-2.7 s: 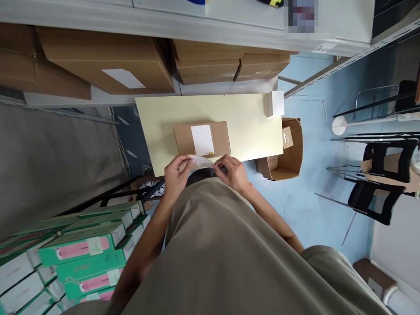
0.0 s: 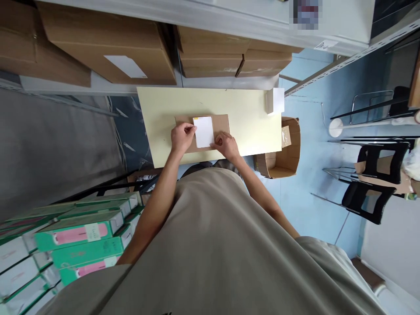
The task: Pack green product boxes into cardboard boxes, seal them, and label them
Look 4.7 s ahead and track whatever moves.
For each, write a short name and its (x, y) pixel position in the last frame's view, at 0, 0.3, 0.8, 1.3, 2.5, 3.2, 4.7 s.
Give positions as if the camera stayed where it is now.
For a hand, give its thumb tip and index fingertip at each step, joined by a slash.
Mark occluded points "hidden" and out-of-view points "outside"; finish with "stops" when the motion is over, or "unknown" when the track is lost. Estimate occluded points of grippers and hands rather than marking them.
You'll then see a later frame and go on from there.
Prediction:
left hand: (195, 128)/(195, 129) (195, 127)/(196, 129) (195, 127)/(195, 129) (191, 128)/(188, 120) (200, 138)/(195, 125) (198, 144)/(197, 129) (193, 158)/(180, 139)
right hand: (213, 143)/(216, 144) (209, 140)/(211, 137) (199, 138)/(204, 123) (194, 130)/(193, 115) (205, 146)/(207, 131) (202, 154)/(199, 139) (199, 151)/(198, 139)

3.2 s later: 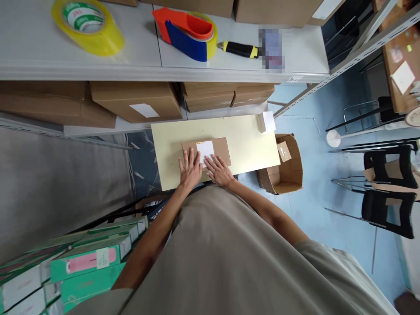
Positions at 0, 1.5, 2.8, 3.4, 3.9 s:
small sealed cardboard box: (206, 154) (206, 154) (240, 168) (282, 174) (274, 157)
left hand: (202, 164)/(200, 151) (197, 178)/(186, 161) (240, 162)/(236, 162) (293, 162)/(290, 154) (291, 152)/(288, 149)
right hand: (206, 173)/(202, 160) (203, 170)/(202, 160) (273, 177)/(268, 173) (315, 176)/(309, 176) unknown

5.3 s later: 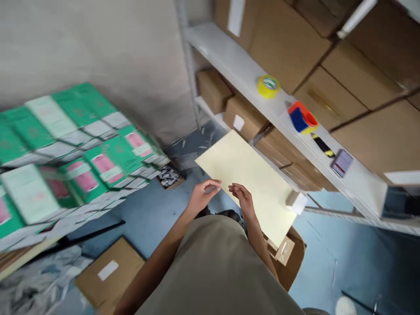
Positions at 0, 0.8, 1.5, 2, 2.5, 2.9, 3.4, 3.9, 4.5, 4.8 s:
green product box: (30, 194) (30, 194) (38, 194) (125, 164) (248, 163) (269, 158) (272, 146) (273, 152) (268, 153) (265, 153)
left hand: (221, 187)/(220, 187) (37, 220)/(43, 228) (2, 237)/(16, 233) (93, 184)/(92, 165) (252, 154)/(257, 144) (270, 146)/(267, 135) (265, 161)/(260, 152) (259, 155)/(256, 150) (260, 162)/(253, 153) (256, 157)/(252, 157)
right hand: (235, 187)/(231, 185) (73, 185)/(85, 185) (19, 175)/(51, 165) (149, 173)/(170, 166) (230, 179)/(249, 175) (266, 171)/(262, 173) (269, 161)/(269, 160) (271, 159)/(272, 156) (267, 156)/(277, 154) (267, 159)/(271, 153)

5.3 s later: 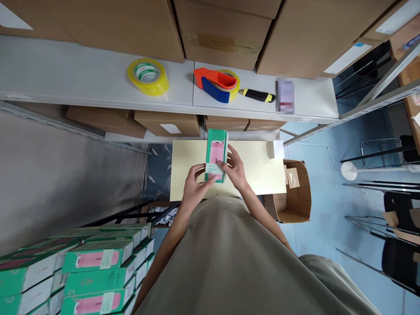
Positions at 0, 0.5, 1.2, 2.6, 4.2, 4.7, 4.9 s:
green product box: (217, 157) (212, 159) (216, 160) (208, 171) (230, 168) (196, 172) (187, 167)
left hand: (216, 176)/(206, 166) (214, 177)/(205, 167) (225, 183)/(209, 164) unknown
right hand: (216, 162)/(225, 143) (215, 164)/(220, 145) (217, 159)/(225, 148) (209, 184)/(204, 172) unknown

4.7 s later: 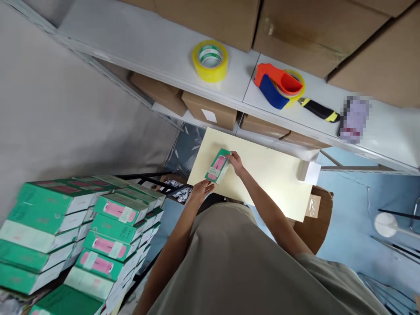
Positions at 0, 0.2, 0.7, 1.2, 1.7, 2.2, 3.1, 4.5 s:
green product box: (219, 165) (212, 158) (212, 148) stops
folding cardboard carton: hidden hidden hidden outside outside outside outside (245, 174)
left hand: (212, 180)/(208, 180) (208, 169)/(203, 168) (206, 165)/(202, 165) (179, 208)/(181, 208) outside outside outside (222, 193)/(212, 183)
right hand: (226, 154)/(228, 154) (217, 147)/(218, 144) (215, 145)/(215, 140) (188, 193)/(192, 190) (92, 314)/(104, 296) outside outside (292, 202)/(292, 195)

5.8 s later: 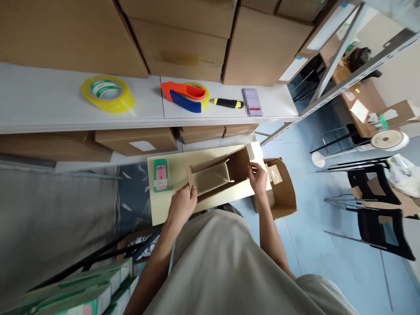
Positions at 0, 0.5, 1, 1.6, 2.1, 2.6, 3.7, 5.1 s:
folding cardboard carton: (220, 174) (223, 166) (226, 166) (224, 166) (220, 168) (216, 167) (211, 176) (206, 166)
left hand: (195, 187)/(193, 193) (199, 181)/(196, 171) (223, 182)/(210, 172) (207, 173)/(198, 158) (198, 169)/(194, 166) (196, 168)/(198, 166) (184, 179)/(184, 179) (180, 166)/(183, 170)
right hand: (248, 165)/(247, 165) (244, 166)/(242, 163) (238, 166)/(232, 167) (240, 164)/(249, 148) (238, 159)/(237, 159) (239, 157)/(232, 160) (234, 170)/(228, 168) (229, 158)/(222, 162)

